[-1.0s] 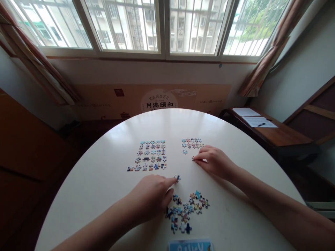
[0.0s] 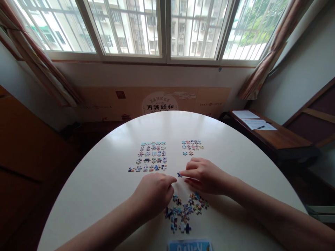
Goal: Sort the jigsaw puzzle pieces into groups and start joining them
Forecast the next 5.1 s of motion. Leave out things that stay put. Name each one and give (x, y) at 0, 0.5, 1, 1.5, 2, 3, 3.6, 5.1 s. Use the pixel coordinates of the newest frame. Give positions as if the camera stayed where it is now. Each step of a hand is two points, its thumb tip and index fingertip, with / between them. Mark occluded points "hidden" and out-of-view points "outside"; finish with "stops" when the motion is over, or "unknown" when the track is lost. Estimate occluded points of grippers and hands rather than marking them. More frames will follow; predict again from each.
dark blue and white puzzle piece: (180, 174) (211, 162) (215, 151) (198, 132) (185, 136) (183, 139) stops
blue multicolored puzzle piece: hidden (176, 199) (176, 199) (176, 199) (177, 200) (178, 203) (179, 185) (216, 146)
navy patterned puzzle piece: hidden hidden hidden hidden hidden (169, 213) (168, 212) (170, 195)
left hand: (169, 185)/(176, 183) (164, 185)/(174, 183) (165, 188)/(176, 187) (165, 189)/(176, 190) (168, 194)/(179, 196) (164, 200)/(178, 207) (161, 202)/(171, 212) (156, 201)/(168, 211)
right hand: (186, 181)/(181, 179) (212, 164)/(212, 168) (218, 151)/(215, 153) (200, 132)/(198, 133) (188, 136)/(184, 138) (188, 141)/(183, 144) (180, 185)/(179, 182) (216, 149)/(220, 147)

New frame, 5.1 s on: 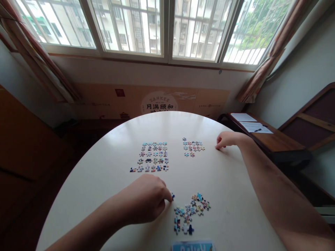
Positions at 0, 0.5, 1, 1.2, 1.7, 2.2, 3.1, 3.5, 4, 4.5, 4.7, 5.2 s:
blue multicolored puzzle piece: (217, 148) (200, 136) (198, 137) (194, 137) (189, 138) stops
navy patterned puzzle piece: (173, 196) (172, 196) (172, 196) (172, 197) (172, 197) (172, 197) (178, 185) (178, 185) (195, 177) (214, 150) (207, 139) (193, 136)
left hand: (159, 202)/(171, 212) (159, 202)/(173, 210) (159, 203)/(172, 212) (159, 203)/(173, 210) (160, 203)/(173, 209) (160, 203)/(173, 209) (164, 192)/(175, 195) (164, 192)/(172, 196) (162, 193)/(169, 198) (162, 195)/(168, 200) (163, 195)/(168, 201) (165, 194)/(171, 199)
right hand: (216, 150)/(220, 148) (201, 135)/(201, 138) (199, 137)/(197, 137) (195, 138)/(193, 138) (191, 139)/(188, 140) (191, 139)/(187, 141) (187, 152)/(183, 154) (182, 187)/(177, 186) (198, 179)/(197, 175) (216, 153)/(218, 152) (209, 141)/(210, 141) (195, 137)/(194, 138)

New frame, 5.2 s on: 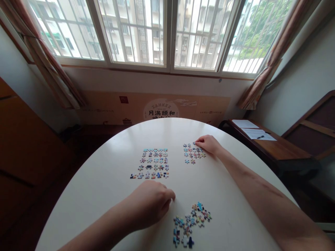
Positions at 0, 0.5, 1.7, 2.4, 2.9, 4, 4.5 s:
light blue puzzle piece: hidden (178, 220) (184, 215) (186, 188) (197, 184) (202, 164) (200, 163)
purple and white puzzle piece: (176, 241) (176, 241) (176, 241) (176, 241) (181, 240) (192, 184) (195, 184)
left hand: (165, 202)/(171, 208) (165, 202)/(170, 209) (167, 210)/(183, 221) (171, 199)/(181, 202) (176, 236)/(180, 247) (187, 193)/(186, 197) (197, 201)/(194, 187)
right hand: (197, 143)/(196, 144) (195, 145)/(194, 146) (210, 132)/(209, 131) (196, 188)/(189, 191) (201, 184)/(202, 188) (207, 168)/(204, 171) (202, 164)/(199, 166)

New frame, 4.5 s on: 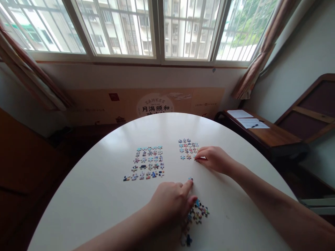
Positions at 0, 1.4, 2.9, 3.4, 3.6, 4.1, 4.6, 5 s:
purple and white puzzle piece: (191, 180) (192, 181) (200, 157) stops
turquoise puzzle piece: (198, 203) (198, 203) (198, 203) (198, 203) (198, 203) (197, 199) (207, 175) (206, 175)
left hand: (193, 198)/(190, 183) (191, 194)/(189, 176) (186, 193)/(187, 190) (186, 192)/(187, 189) (185, 192)/(187, 190) (188, 198)/(181, 195) (185, 185)/(179, 190) (185, 189)/(180, 192)
right hand: (198, 159)/(195, 162) (198, 161)/(196, 164) (204, 159)/(200, 161) (200, 158)/(198, 160) (201, 158)/(199, 159) (199, 198)/(203, 197) (213, 170)/(215, 169) (211, 179)/(209, 175)

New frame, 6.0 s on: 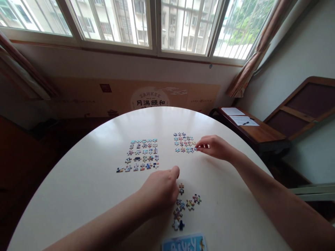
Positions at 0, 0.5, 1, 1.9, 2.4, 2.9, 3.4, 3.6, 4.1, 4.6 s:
orange and blue puzzle piece: (181, 188) (183, 186) (200, 176) (192, 132) (186, 133) stops
left hand: (172, 186)/(175, 183) (180, 186)/(175, 186) (179, 187)/(172, 193) stops
right hand: (198, 149)/(196, 151) (188, 187)/(184, 188) (203, 176)/(200, 175) (195, 132)/(192, 133) (189, 132)/(185, 132) (188, 133)/(185, 134) (189, 134)/(186, 135) (190, 133)/(186, 134) (188, 134)/(186, 134) (194, 126)/(193, 126)

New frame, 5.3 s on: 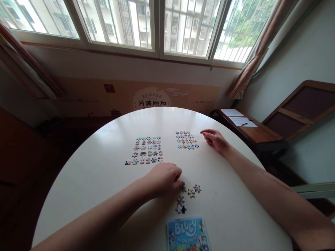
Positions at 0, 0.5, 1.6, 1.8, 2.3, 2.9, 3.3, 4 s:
pink multicolored puzzle piece: (197, 189) (197, 188) (206, 161) (206, 153) (199, 133) (192, 132) stops
left hand: (181, 184)/(174, 185) (182, 177)/(175, 182) stops
right hand: (202, 133)/(199, 134) (204, 190)/(195, 191) (210, 161)/(206, 163) (211, 154)/(208, 156) (202, 133)/(200, 134) (195, 132)/(193, 131) stops

